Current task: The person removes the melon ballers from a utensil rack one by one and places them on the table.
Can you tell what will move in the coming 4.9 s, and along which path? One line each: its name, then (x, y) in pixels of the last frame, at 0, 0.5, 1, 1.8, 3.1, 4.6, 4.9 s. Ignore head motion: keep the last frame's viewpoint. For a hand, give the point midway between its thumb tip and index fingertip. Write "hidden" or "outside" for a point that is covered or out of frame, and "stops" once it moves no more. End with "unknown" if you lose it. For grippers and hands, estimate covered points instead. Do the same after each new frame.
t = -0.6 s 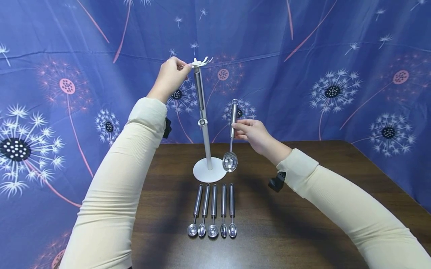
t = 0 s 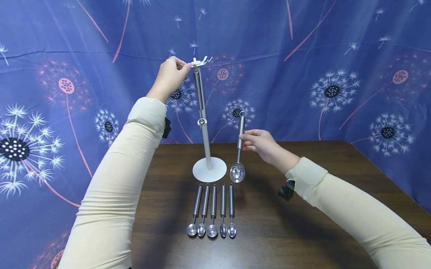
large steel melon baller scoop: (240, 147) (242, 160) (243, 172) (245, 196) (244, 207) stops
right hand: (245, 135) (247, 148) (247, 161) (248, 185) (247, 195) (241, 144) (228, 127)

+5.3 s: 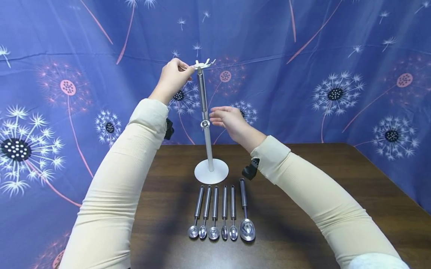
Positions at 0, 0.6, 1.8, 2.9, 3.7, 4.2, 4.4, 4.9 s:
small steel melon baller: (203, 98) (202, 99) (213, 116) (237, 136) (254, 166) (257, 185) (258, 192) (259, 206)
right hand: (216, 110) (204, 98) (216, 114) (241, 135) (258, 164) (262, 180) (262, 186) (263, 202)

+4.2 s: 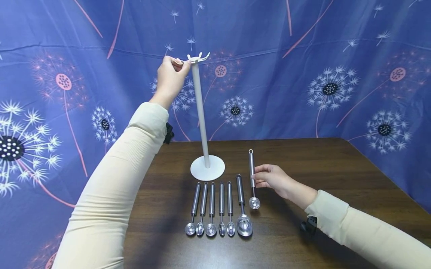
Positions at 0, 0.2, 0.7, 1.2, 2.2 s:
small steel melon baller: (253, 179) (254, 186) (254, 201) (255, 205) (256, 206)
right hand: (257, 175) (258, 181) (258, 197) (259, 202) (260, 202)

